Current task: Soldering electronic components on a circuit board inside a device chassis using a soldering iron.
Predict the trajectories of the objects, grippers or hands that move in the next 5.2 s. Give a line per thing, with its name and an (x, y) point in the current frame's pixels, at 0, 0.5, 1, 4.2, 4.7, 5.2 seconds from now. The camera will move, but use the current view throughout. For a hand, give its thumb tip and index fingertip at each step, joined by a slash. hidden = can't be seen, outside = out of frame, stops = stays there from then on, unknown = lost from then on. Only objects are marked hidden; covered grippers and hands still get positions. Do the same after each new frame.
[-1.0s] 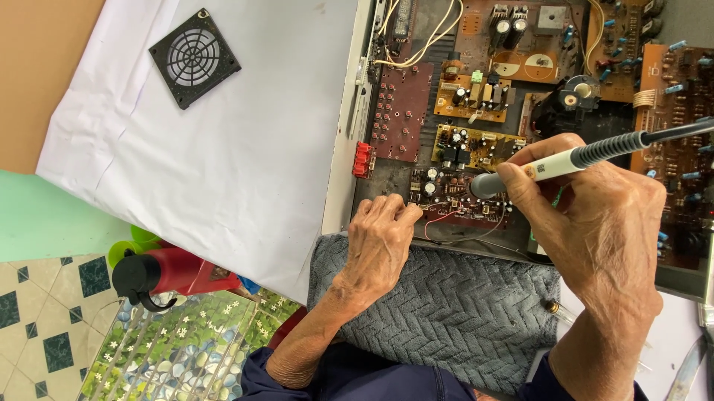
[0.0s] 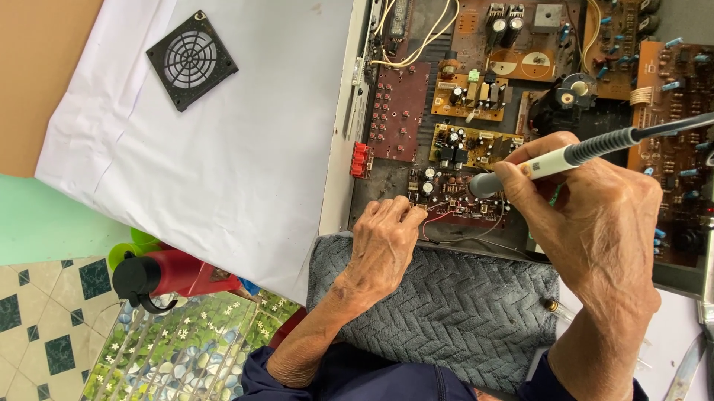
grey and white soldering iron: (551, 164) (548, 163) (540, 162) outside outside outside
right hand: (502, 166)/(513, 169) (499, 165)/(511, 169) (495, 162)/(506, 173) outside outside outside

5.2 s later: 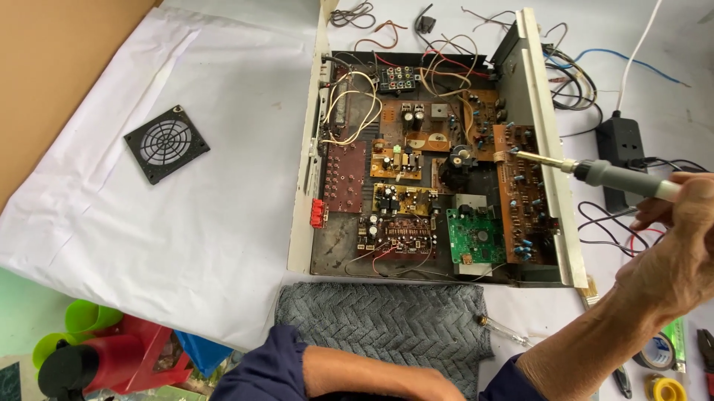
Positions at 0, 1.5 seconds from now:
grey and white soldering iron: (663, 189) (643, 209)
right hand: (706, 185)/(672, 183) (661, 201)/(651, 203)

